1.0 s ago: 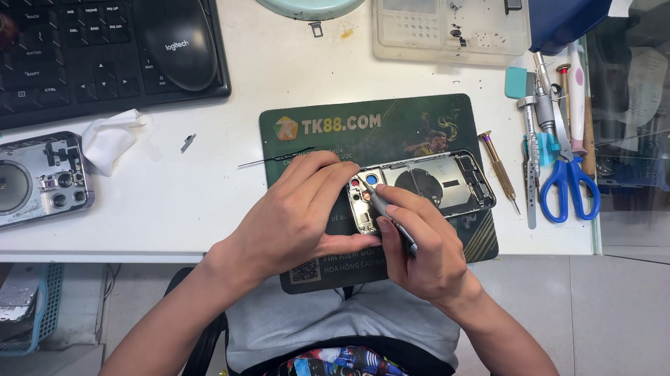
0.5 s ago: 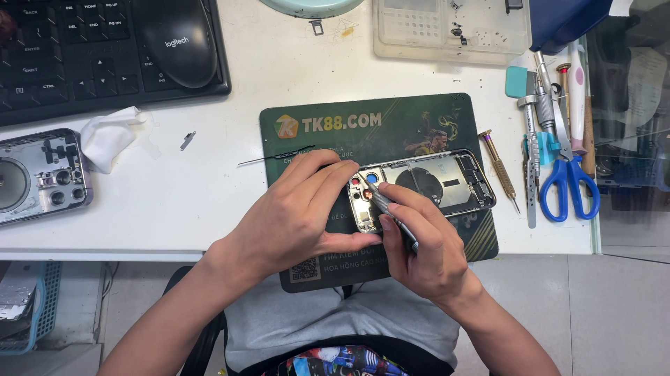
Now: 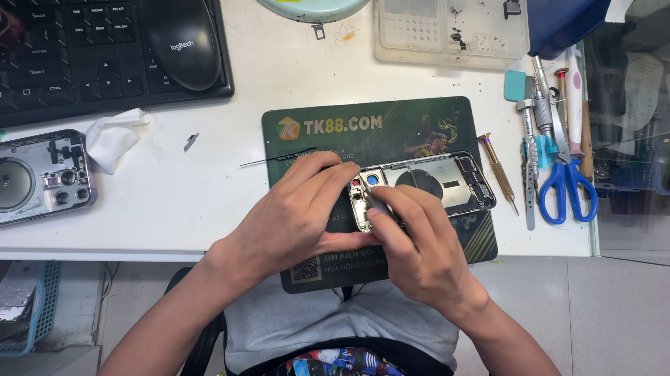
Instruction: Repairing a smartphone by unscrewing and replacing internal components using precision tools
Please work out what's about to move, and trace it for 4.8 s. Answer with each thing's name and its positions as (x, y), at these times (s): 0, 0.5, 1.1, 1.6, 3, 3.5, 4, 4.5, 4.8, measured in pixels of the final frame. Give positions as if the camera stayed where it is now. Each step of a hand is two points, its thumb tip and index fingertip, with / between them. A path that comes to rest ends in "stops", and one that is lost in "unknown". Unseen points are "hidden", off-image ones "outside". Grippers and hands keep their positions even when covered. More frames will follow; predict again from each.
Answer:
silver precision screwdriver: (385, 209) (379, 209) (380, 211) (378, 214) (506, 200) (479, 143) (458, 186) (453, 181) (450, 181)
left hand: (379, 238)/(354, 172) (375, 239)/(354, 172) (374, 234)/(353, 175) (373, 232)/(353, 177) (373, 238)/(363, 163) (390, 244)/(376, 160) (406, 218)/(401, 201) (401, 210)/(392, 207) (397, 207)/(388, 208)
right hand: (386, 229)/(375, 214) (371, 233)/(363, 210) (377, 231)/(370, 208) (371, 235)/(361, 207) (501, 198)/(502, 187) (463, 141)/(495, 116) (458, 173)/(474, 152) (449, 167)/(463, 148) (446, 168)/(460, 149)

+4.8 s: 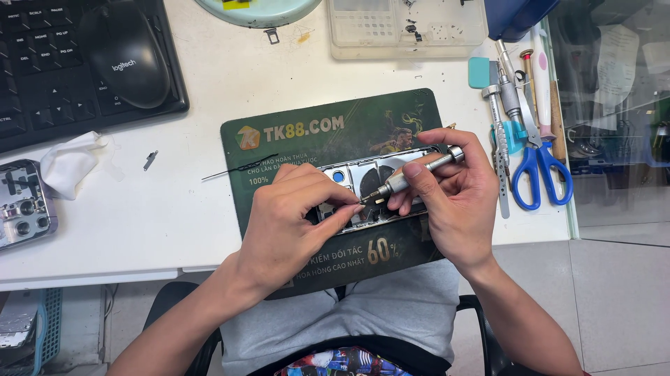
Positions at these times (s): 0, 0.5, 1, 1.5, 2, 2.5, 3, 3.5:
silver precision screwdriver: (412, 175) (411, 176) (424, 176) (374, 203) (368, 204) (354, 200) (342, 198) (342, 198)
left hand: (361, 206)/(351, 208) (361, 206)/(351, 210) (360, 236)/(334, 158) (351, 237)/(327, 168) (352, 234)/(327, 170) stops
right hand: (407, 162)/(420, 141) (402, 165)/(418, 143) (422, 168)/(443, 152) (367, 210)/(378, 197) (361, 207)/(367, 194) (358, 213)/(347, 198) (349, 229)/(330, 210) (351, 225)/(336, 206)

